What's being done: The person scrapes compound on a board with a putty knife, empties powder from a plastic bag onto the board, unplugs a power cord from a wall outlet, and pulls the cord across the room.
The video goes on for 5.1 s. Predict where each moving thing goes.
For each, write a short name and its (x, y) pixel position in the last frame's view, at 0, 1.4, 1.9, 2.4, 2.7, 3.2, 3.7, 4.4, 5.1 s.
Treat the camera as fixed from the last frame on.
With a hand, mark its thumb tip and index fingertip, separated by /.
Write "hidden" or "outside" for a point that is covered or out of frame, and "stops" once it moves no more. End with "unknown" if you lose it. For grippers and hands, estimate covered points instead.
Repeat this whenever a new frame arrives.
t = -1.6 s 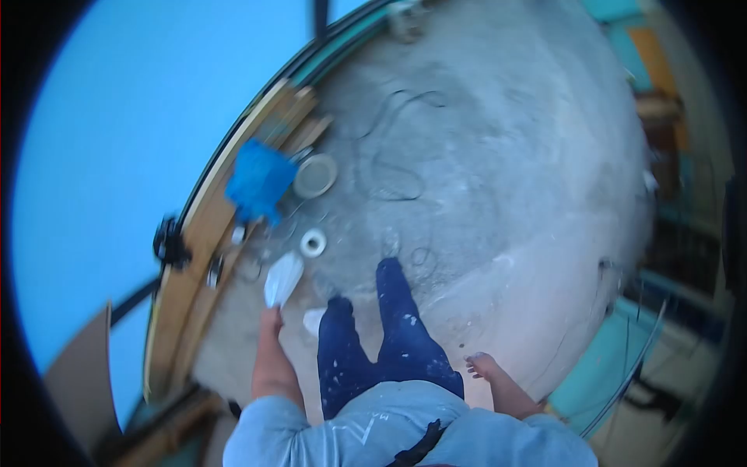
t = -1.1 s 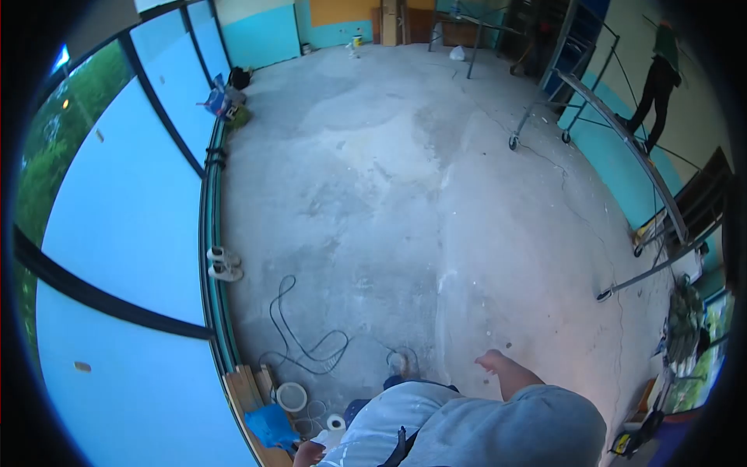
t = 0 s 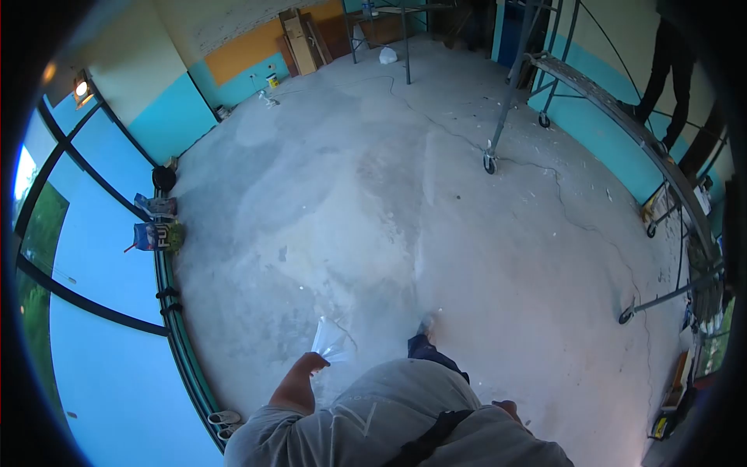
white plastic bag: (330, 341) (403, 88) (427, 40) (440, 15) (439, 14) (435, 18) outside (436, 2) outside
left hand: (331, 365)/(323, 367) (393, 79)/(390, 84) (421, 34)/(422, 36) (439, 10)/(437, 12) (443, 3)/(440, 5) (417, 16)/(415, 18) (409, 6)/(407, 9) (401, 8)/(402, 8) (412, 3)/(410, 6)
right hand: (496, 414)/(494, 407) (483, 103)/(488, 106) (480, 88)/(484, 95) (474, 59)/(483, 66) (442, 20)/(444, 17) (436, 15)/(439, 17) outside outside/(439, 0) outside

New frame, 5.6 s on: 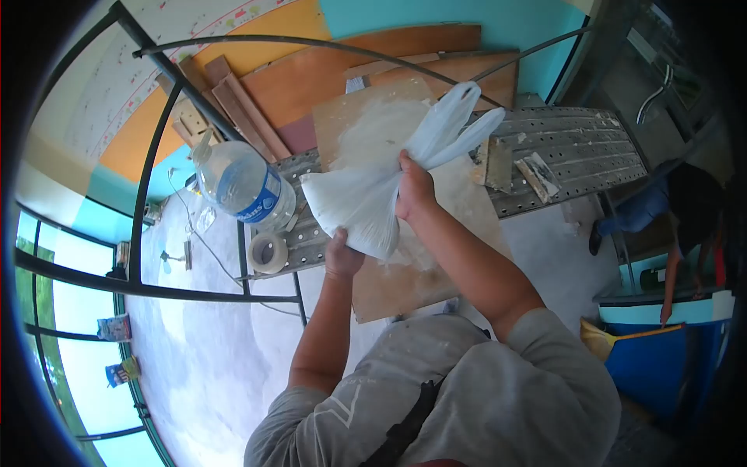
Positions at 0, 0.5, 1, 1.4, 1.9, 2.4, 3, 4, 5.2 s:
white plastic bag: (376, 196) (378, 213) (391, 196) (393, 183) (389, 180) (388, 191) (381, 210) (382, 201) (369, 196)
left hand: (338, 232)/(352, 206) (360, 216)/(350, 210) (368, 181)/(360, 177) (372, 158)/(356, 154) (361, 141)/(348, 137) (356, 160)/(353, 162) (370, 219)/(352, 168) (368, 194)/(363, 185) (357, 172)/(345, 170)
right hand: (400, 151)/(385, 151) (395, 180)/(394, 188) (432, 193)/(447, 187) (433, 201)/(443, 190) (435, 208)/(444, 192) (445, 207)/(444, 189) (443, 215)/(449, 189) stops

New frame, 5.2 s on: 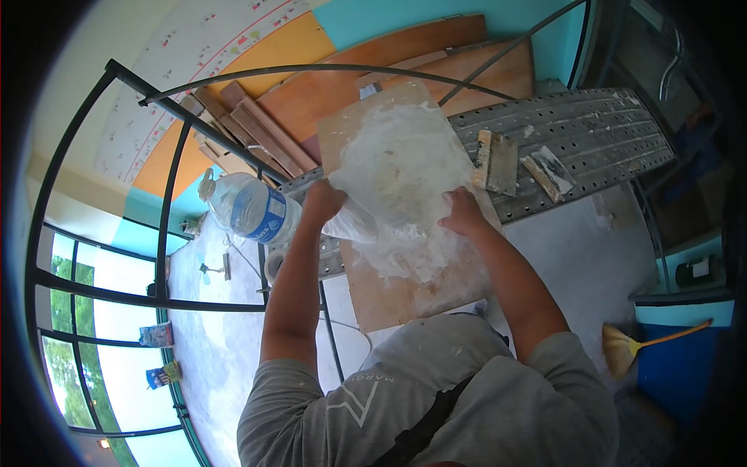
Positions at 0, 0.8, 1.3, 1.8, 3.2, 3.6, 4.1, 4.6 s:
white plastic bag: (360, 214) (351, 203) (348, 202) (348, 195) (366, 201) (363, 203) stops
left hand: (341, 193)/(333, 191) (342, 176)/(331, 173) (339, 171)/(329, 163) (337, 172)/(326, 170) (345, 191)/(343, 179) (347, 198)/(347, 183) (337, 210)/(335, 198) (335, 214)/(333, 197)
right hand: (442, 222)/(446, 195) (439, 217)/(446, 197) (396, 185)/(401, 184) (392, 175)/(399, 174) (402, 204)/(391, 188) (389, 192)/(392, 187) (393, 157)/(400, 154) (400, 171)/(408, 167)

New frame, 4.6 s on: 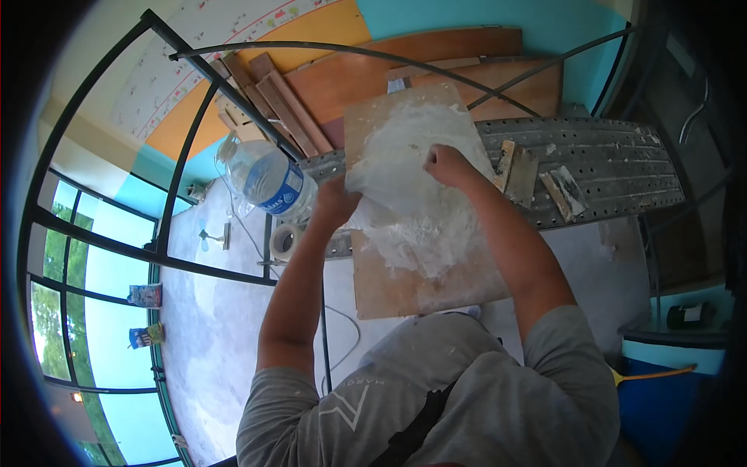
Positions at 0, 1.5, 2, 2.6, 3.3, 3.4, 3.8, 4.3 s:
white plastic bag: (383, 193) (385, 198) (386, 186) (367, 173) (365, 193) (366, 187) (377, 159) (331, 145)
left hand: (356, 195)/(356, 178) (354, 190)/(364, 174) (351, 178)/(364, 163) (335, 162)/(347, 145) (331, 185)/(326, 168) (332, 184)/(330, 168) (339, 187)/(336, 179) (336, 183)/(331, 179)
right hand: (425, 164)/(433, 162) (411, 171)/(413, 159) (418, 160)/(416, 156) (406, 151)/(406, 147) (392, 196)/(408, 193) (392, 209)/(406, 192) (412, 131)/(418, 130) (306, 95)/(309, 88)

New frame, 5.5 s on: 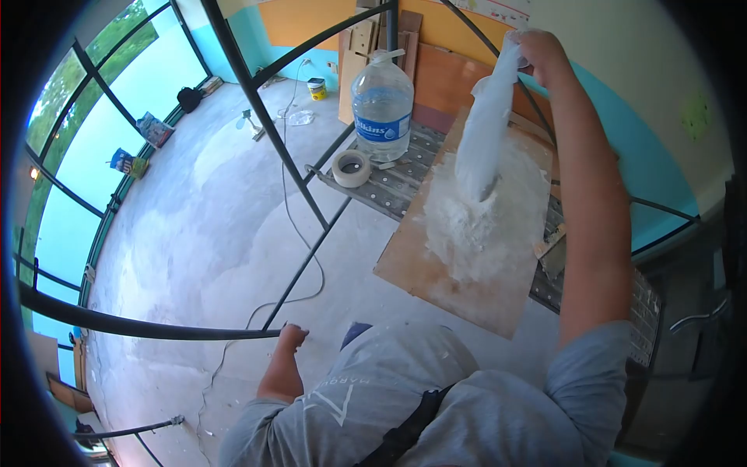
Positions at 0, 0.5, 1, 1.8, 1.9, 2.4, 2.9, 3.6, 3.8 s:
white plastic bag: (486, 128) (398, 148) (391, 157) (381, 171) (381, 171) (339, 197) (339, 204) stops
left hand: (309, 332)/(302, 335) (275, 305)/(276, 304) (146, 48)/(148, 43) (270, 323)/(267, 322) (284, 392)/(281, 389) (282, 396)/(278, 396) (298, 453)/(304, 460) outside outside
right hand: (509, 32)/(508, 36) (411, 85)/(410, 89) (385, 129)/(384, 132) (373, 145)/(380, 151) (383, 144)/(390, 148) (333, 143)/(336, 147) (314, 319)/(322, 313) (242, 364)/(249, 359) (191, 366)/(197, 362)

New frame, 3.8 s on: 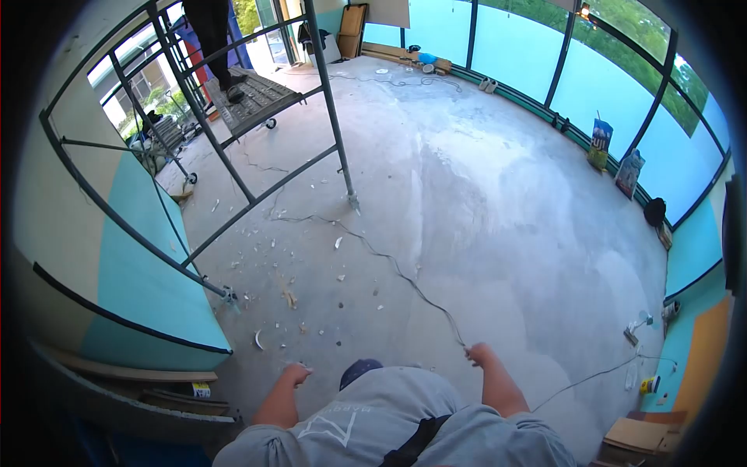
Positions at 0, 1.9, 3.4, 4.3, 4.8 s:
left hand: (313, 371)/(306, 378) (440, 131)/(436, 135) (518, 150)/(512, 150) (591, 159)/(585, 154) (550, 99)/(534, 99)
right hand: (463, 351)/(465, 355) (519, 160)/(522, 166) (580, 229)/(578, 238) (625, 239)/(624, 246) (626, 220)/(624, 225)

